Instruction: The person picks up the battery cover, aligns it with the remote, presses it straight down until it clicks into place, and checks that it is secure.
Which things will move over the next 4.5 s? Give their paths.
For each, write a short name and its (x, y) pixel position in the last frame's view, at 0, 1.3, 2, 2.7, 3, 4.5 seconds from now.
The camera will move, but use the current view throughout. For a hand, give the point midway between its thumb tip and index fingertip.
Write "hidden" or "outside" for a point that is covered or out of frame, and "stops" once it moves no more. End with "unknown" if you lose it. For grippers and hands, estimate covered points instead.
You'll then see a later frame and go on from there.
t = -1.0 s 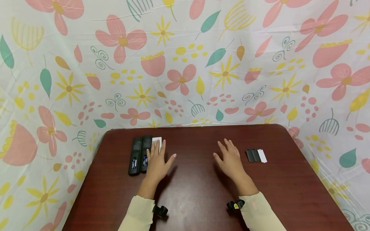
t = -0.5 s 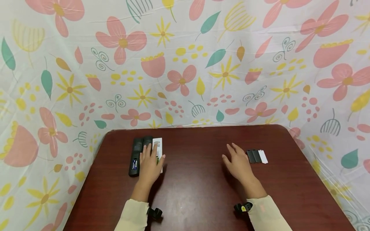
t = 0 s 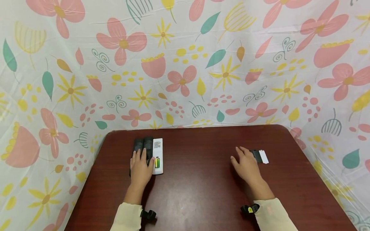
left hand: (155, 153) (144, 159) (141, 160) (141, 160) (139, 160) (143, 155)
right hand: (241, 152) (258, 157) (259, 157) (258, 160) (258, 161) (252, 160)

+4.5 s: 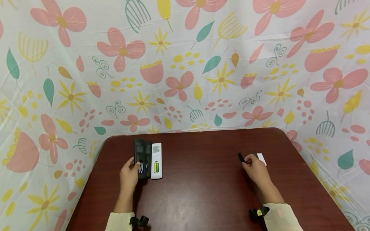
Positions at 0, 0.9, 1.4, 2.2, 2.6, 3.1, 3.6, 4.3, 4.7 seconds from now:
black remote control: (139, 157) (151, 157) (157, 158) (170, 159) (174, 160) (178, 159) (181, 159) (182, 159) (184, 158)
black battery cover: (241, 158) (233, 159) (223, 160) (210, 163) (204, 164) (196, 166) (191, 166) (186, 168) (185, 168)
left hand: (142, 160) (153, 159) (160, 160) (173, 162) (176, 163) (180, 163) (182, 162) (185, 162) (186, 162)
right hand: (250, 163) (239, 158) (229, 158) (216, 161) (209, 162) (203, 164) (198, 164) (193, 164) (192, 165)

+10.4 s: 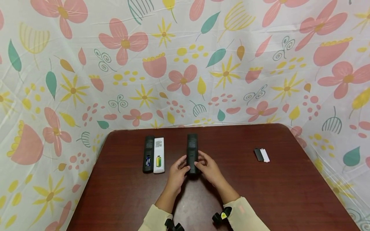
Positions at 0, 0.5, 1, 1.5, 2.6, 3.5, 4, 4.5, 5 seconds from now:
left hand: (194, 160) (194, 160) (194, 161) (195, 161) (195, 162) (194, 162) (193, 161) (191, 159) (187, 157)

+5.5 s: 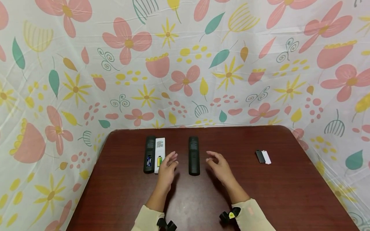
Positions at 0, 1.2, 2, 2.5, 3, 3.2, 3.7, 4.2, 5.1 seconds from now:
left hand: (182, 157) (167, 156) (159, 157) (156, 157) (153, 159) stops
right hand: (213, 155) (233, 152) (248, 151) (254, 151) (261, 152) (264, 153) (268, 154) (267, 156) (262, 157)

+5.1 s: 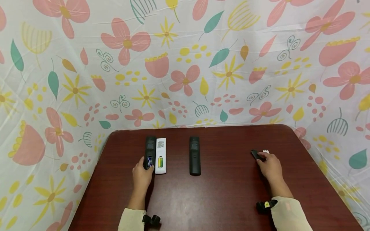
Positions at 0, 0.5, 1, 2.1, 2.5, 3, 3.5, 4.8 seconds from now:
black remote control: (150, 155) (148, 155) (149, 155) (149, 156) (148, 154) (148, 152) (151, 149) (165, 149)
black battery cover: (256, 155) (255, 156) (252, 156) (248, 154) (247, 154) (243, 155) (237, 154) (230, 154)
left hand: (153, 162) (150, 162) (149, 161) (147, 161) (148, 160) (151, 157) (157, 157) (171, 159)
right hand: (264, 156) (263, 157) (261, 157) (256, 156) (255, 154) (250, 151) (244, 152) (236, 153)

